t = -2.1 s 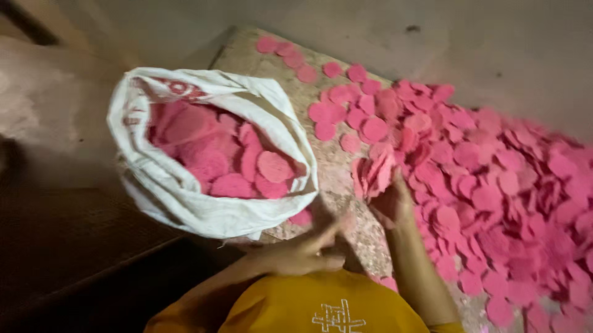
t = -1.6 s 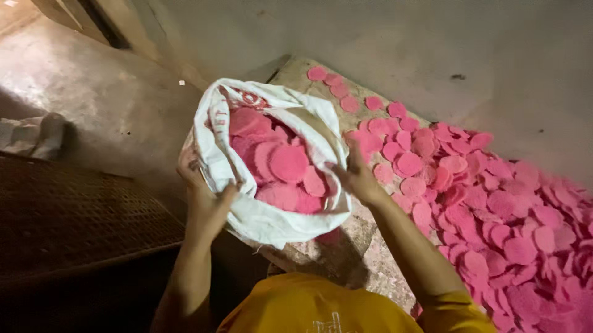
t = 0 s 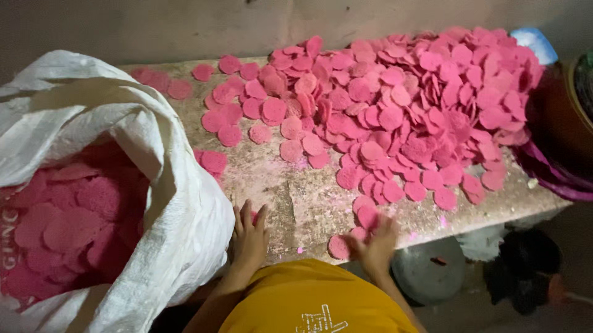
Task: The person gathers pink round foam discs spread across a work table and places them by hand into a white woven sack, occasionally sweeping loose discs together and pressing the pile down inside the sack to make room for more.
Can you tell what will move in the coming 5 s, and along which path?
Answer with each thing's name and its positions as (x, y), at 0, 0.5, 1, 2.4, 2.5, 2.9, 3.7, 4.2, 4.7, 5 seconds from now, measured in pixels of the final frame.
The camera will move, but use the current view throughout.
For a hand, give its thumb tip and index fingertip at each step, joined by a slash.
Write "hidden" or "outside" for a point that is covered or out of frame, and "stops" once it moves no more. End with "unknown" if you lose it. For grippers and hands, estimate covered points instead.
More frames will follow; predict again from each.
white woven sack: (107, 194) (107, 194) (107, 194) (107, 194) (107, 194) (107, 194) (107, 194) (134, 182) (307, 148) (307, 148)
handful of pink discs: hidden (269, 220) (338, 149) (357, 167) (359, 174) (346, 178) (62, 202) hidden hidden hidden
left hand: (267, 232)/(264, 205) (280, 225)/(264, 201) (348, 157)/(327, 134) (354, 163)/(333, 154) (356, 168)/(335, 158) (340, 167)/(321, 162) (114, 203)/(9, 274) (225, 153)/(200, 129) (359, 145)/(364, 133) (355, 158)/(334, 150)
right hand: (351, 236)/(385, 213) (328, 155)/(351, 137) (389, 130)/(410, 97) (366, 163)/(363, 153) (372, 161)/(365, 154) (393, 100)/(401, 99) (361, 136)/(366, 98) (364, 123)/(362, 94) (381, 94)/(378, 85) (361, 151)/(353, 139)

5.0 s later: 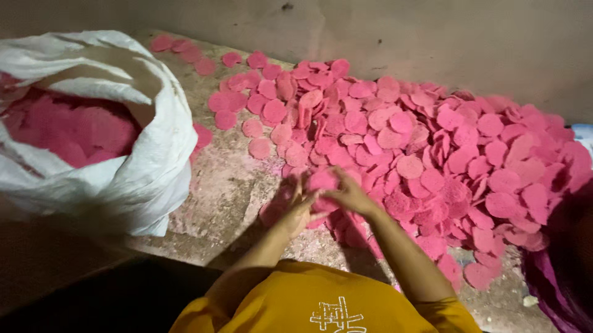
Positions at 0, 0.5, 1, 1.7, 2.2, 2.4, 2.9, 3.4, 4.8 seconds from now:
handful of pink discs: (322, 190) (299, 192) (305, 185) (296, 174) (316, 183) (294, 169) hidden hidden hidden
handful of pink discs: hidden hidden hidden hidden hidden hidden hidden (348, 151) (117, 147)
left hand: (312, 194)/(305, 180) (298, 190)/(291, 181) (296, 180)/(293, 175) (285, 169)/(301, 163) (323, 185)/(319, 178) (302, 180)/(293, 157) (248, 154)/(221, 133) (300, 163)/(293, 141) (172, 156)/(118, 131)
right hand: (321, 190)/(323, 175) (355, 140)/(357, 132) (363, 151)/(358, 147) (357, 184)/(355, 175) (348, 188)/(356, 172) (351, 175)/(360, 160) (325, 168)/(328, 135) (353, 137)/(355, 142) (345, 158)/(348, 139)

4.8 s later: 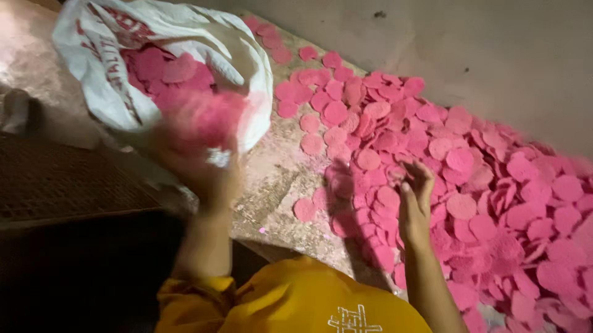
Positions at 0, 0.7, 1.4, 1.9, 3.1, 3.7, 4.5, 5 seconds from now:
handful of pink discs: hidden hidden hidden hidden (373, 115) (357, 181) (327, 160) (197, 54)
left hand: (245, 141)/(210, 107) (346, 201)/(339, 165) (342, 196)/(335, 179) (349, 174)/(342, 148) (369, 130)/(378, 108) (353, 175)/(352, 160) (340, 183)/(314, 145) (312, 195)/(326, 160)
right hand: (402, 186)/(411, 167) (369, 195)/(376, 176) (369, 166)/(372, 152) (388, 183)/(386, 164) (374, 136)/(375, 116) (387, 198)/(389, 191) (420, 215)/(423, 201) (392, 218)/(395, 204)

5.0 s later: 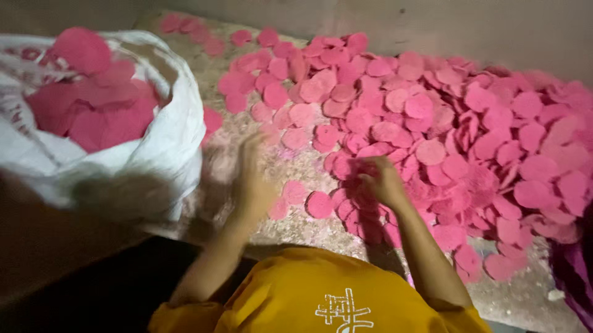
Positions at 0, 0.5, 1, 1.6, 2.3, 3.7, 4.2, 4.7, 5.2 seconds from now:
handful of pink discs: (319, 204) (316, 210) (302, 183) (279, 163) hidden hidden hidden hidden hidden
clump of ragged pink discs: hidden hidden hidden hidden hidden (358, 136) (432, 196) (537, 299) (491, 285)
left hand: (267, 176)/(268, 137) (317, 214)/(309, 195) (303, 183)/(299, 171) (284, 173)/(266, 149) (308, 185)/(312, 161) (96, 110)/(46, 98) unknown
right hand: (362, 176)/(362, 161) (335, 174)/(334, 168) (367, 161)/(372, 152) (335, 189)/(345, 159) (369, 200)/(368, 179) (372, 141)/(367, 140) (439, 211)/(440, 207) (543, 305)/(545, 302) (514, 289)/(514, 287)

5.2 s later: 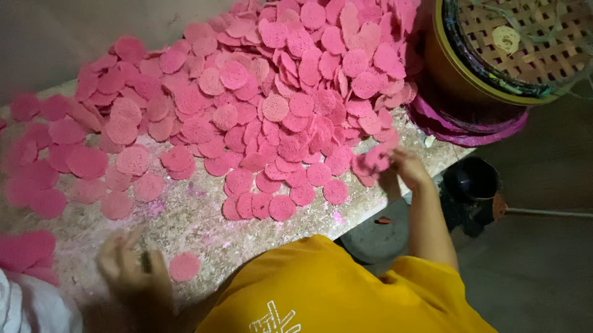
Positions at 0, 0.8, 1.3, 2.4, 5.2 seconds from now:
clump of ragged pink discs: (375, 160) (427, 147) (412, 142) stops
single pink disc: (184, 266) (193, 255) (195, 251) (208, 199) hidden
left hand: (150, 248)/(137, 235) (202, 244)/(186, 224) (203, 259)/(189, 235) (209, 199)/(195, 189) (36, 279)/outside
right hand: (391, 150)/(391, 148) (420, 138)/(438, 133) (281, 154)/(268, 133) (242, 148)/(236, 145) (389, 135)/(392, 139)

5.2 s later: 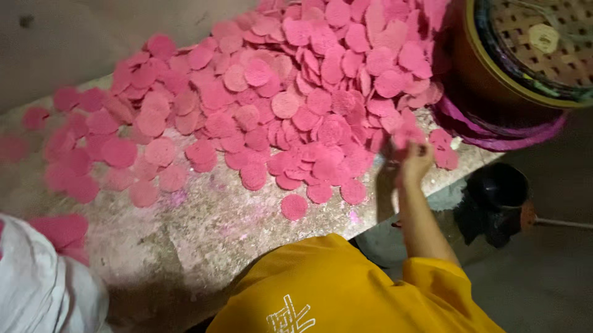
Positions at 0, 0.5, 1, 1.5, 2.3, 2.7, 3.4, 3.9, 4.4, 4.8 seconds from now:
white woven sack: (46, 282) (46, 282) (46, 282) (46, 282) (46, 282) outside outside outside outside outside
handful of pink discs: hidden hidden (294, 153) (249, 160) outside outside hidden hidden hidden hidden
left hand: (69, 258)/(18, 258) (234, 211)/(225, 189) (282, 160)/(285, 142) (243, 160)/(236, 149) (8, 269)/outside outside outside outside (125, 261)/(101, 246) (245, 169)/(239, 151)
right hand: (412, 136)/(415, 140) (339, 169)/(334, 141) (309, 163)/(305, 146) (291, 140)/(288, 136) (130, 167)/(116, 162) outside outside outside (167, 96)/(152, 66) (388, 23)/(400, 8)

